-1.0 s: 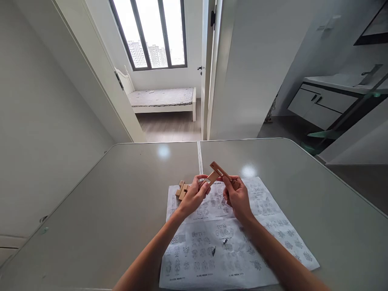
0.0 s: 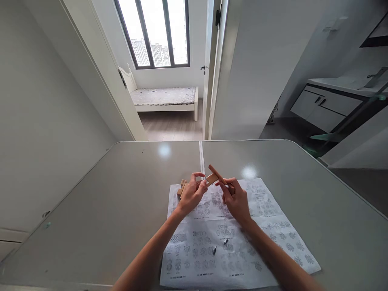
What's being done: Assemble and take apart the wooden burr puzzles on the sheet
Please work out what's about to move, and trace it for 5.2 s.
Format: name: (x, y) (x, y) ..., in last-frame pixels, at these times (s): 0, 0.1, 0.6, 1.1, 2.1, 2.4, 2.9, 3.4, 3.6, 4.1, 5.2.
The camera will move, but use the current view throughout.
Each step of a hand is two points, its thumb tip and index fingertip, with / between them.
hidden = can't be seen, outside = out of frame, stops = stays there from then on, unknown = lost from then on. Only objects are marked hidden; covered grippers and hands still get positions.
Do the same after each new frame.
reddish wooden puzzle slat: (210, 180) (210, 180) (210, 181) (210, 182) (210, 181) (210, 180) (210, 180) (206, 174) (205, 173) (210, 179) (219, 197)
reddish slotted wooden slat: (218, 175) (218, 175) (215, 179) (214, 180) (212, 182) (210, 182) (210, 182) (205, 175) (205, 174) (209, 179) (221, 200)
reddish notched wooden slat: hidden hidden hidden hidden hidden hidden hidden (230, 199) (228, 197) (222, 189) (228, 191)
left hand: (208, 180)/(205, 178) (209, 181)/(206, 179) (208, 180)/(204, 179) (208, 180)/(203, 181) (208, 181)/(203, 181) (208, 181)/(204, 181) (208, 181)/(205, 182) (203, 178)/(200, 176) (204, 177)/(202, 178) (209, 184)/(209, 183) (216, 196)/(221, 197)
right hand: (221, 183)/(222, 186) (221, 183)/(222, 186) (216, 186)/(218, 189) (216, 187)/(217, 189) (216, 190)/(215, 191) (214, 191)/(213, 193) (215, 190)/(215, 192) (224, 178)/(221, 186) (228, 175)/(224, 188) (228, 176)/(225, 182) (234, 175)/(231, 185)

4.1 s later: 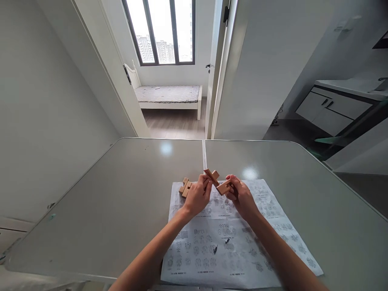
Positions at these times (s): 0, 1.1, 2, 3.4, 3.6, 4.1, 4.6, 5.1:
reddish wooden puzzle slat: (213, 177) (221, 196) (225, 200) (225, 201) (225, 201) (222, 198) stops
reddish slotted wooden slat: (212, 178) (223, 198) (228, 200) (232, 196) stops
reddish notched wooden slat: (224, 188) (230, 190) (234, 201) (233, 201) (232, 201) (230, 204) stops
left hand: (211, 182)/(211, 181) (219, 195)/(223, 195) (221, 200)/(226, 201) stops
right hand: (232, 175)/(227, 181) (238, 174)/(234, 184) (227, 180)/(229, 187) (224, 182)/(226, 190) (224, 182)/(226, 190) (222, 184)/(225, 192) (220, 185)/(226, 192) (223, 182)/(224, 192)

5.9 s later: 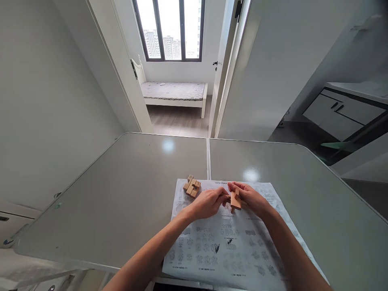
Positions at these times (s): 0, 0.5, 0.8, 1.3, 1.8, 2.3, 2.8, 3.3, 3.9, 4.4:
reddish wooden puzzle slat: (229, 198) (230, 201) (232, 200) (230, 198) (228, 195) (228, 198) (229, 200) (227, 188) (261, 184) (258, 189)
reddish slotted wooden slat: (235, 200) (236, 202) (236, 204) (234, 201) (231, 199) (230, 198) (228, 199) (227, 189) (261, 184) (258, 189)
reddish notched wooden slat: (236, 200) (237, 203) (241, 204) (237, 201) (232, 200) (228, 203) (226, 204) (225, 191) (261, 185) (257, 190)
pale notched wooden block: (188, 184) (188, 184) (188, 184) (188, 184) (188, 184) (188, 184) (188, 184) (188, 184) (185, 187) (182, 189)
left hand: (225, 197)/(226, 204) (226, 198)/(228, 205) (229, 194)/(229, 201) (227, 188)/(227, 195) (230, 194)/(233, 189) (235, 212)/(229, 188) (233, 213)/(228, 187) (228, 201)/(223, 172) (200, 208)/(201, 175) (192, 205)/(192, 175)

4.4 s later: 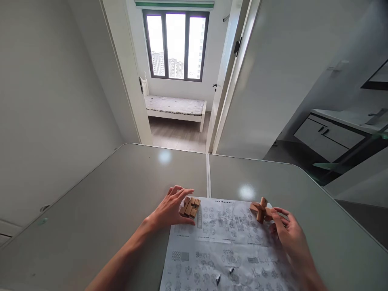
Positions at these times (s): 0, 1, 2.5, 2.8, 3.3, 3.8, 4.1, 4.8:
pale notched wooden block: (184, 207) (183, 205) (197, 212) (195, 202) (179, 195) (187, 195) (190, 195) (203, 207)
pale notched wooden block: (190, 208) (190, 207) (209, 213) (211, 209) (214, 213) stops
pale notched wooden block: (195, 209) (195, 209) (219, 217) (223, 214) (229, 212) (235, 201) (229, 205) (232, 203)
left hand: (193, 225)/(195, 192) (189, 220)/(189, 196) (200, 227)/(199, 207) (200, 207)/(197, 194) (174, 180)/(180, 204) (186, 186)/(194, 200) (192, 193)/(197, 195) (207, 213)/(209, 213)
right hand: (271, 210)/(273, 211) (270, 209)/(284, 210) (213, 225)/(210, 204) (213, 222)/(213, 200) (216, 211)/(214, 204) (225, 206)/(230, 194) (222, 210)/(224, 197) (215, 214)/(212, 202)

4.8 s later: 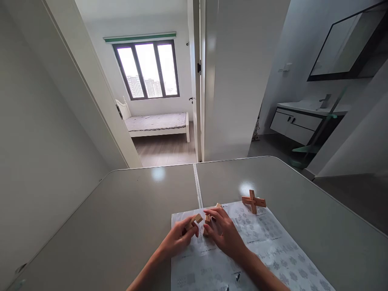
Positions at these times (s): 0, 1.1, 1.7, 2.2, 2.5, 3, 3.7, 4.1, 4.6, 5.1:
pale notched wooden block: (194, 221) (209, 206) (200, 221) (199, 222) (200, 220) (200, 221) (201, 224) (204, 226) stops
pale notched wooden block: (207, 226) (206, 227) (200, 219) (200, 219) (200, 221) (201, 222) (201, 223) (204, 225) (204, 228) (204, 228)
left hand: (198, 227)/(202, 225) (210, 243)/(208, 212) (206, 233)/(199, 207) (207, 233)/(199, 209) (207, 235)/(199, 210) (207, 233)/(201, 212) (207, 233)/(203, 214) (209, 234)/(206, 220) (210, 236)/(208, 221) (211, 237)/(209, 221)
right hand: (207, 225)/(203, 214) (216, 209)/(215, 208) (205, 222)/(204, 219) (205, 222)/(204, 219) (205, 222)/(204, 220) (207, 219)/(205, 220) (203, 225)/(204, 222) (204, 226)/(201, 227) (204, 227)/(206, 230) (204, 229)/(209, 229)

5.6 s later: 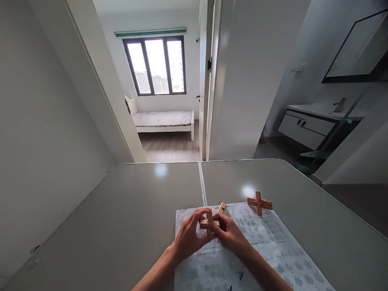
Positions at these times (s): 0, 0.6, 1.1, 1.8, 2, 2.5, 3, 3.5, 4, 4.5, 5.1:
pale notched wooden block: (209, 224) (211, 217) (213, 211) (212, 211) (213, 211) (214, 215) (214, 215) (213, 213) (199, 207) (203, 211) (203, 216)
pale notched wooden block: (210, 221) (205, 217) (209, 214) (207, 212) (208, 212) (209, 216) (209, 216) (208, 212) (194, 207) (201, 216) (201, 222)
pale notched wooden block: (221, 209) (221, 209) (221, 209) (221, 209) (221, 209) (221, 209) (221, 209) (221, 209) (220, 213) (217, 215) (214, 219)
left hand: (214, 234)/(210, 214) (207, 217)/(210, 218) (212, 222)/(211, 227) (209, 218)/(206, 227) (208, 219)/(206, 228) (209, 222)/(208, 229) (209, 222)/(207, 229) (206, 215)/(208, 219) (191, 204)/(195, 211) (199, 209)/(202, 216) (199, 210)/(200, 219)
right hand: (209, 224)/(208, 225) (211, 220)/(208, 220) (215, 216)/(214, 217) (214, 218)/(215, 226) (214, 218)/(217, 227) (214, 221)/(212, 227) (213, 222)/(215, 229) (209, 222)/(210, 226) (217, 217)/(218, 206) (216, 219)/(218, 206) (208, 226)/(215, 213)

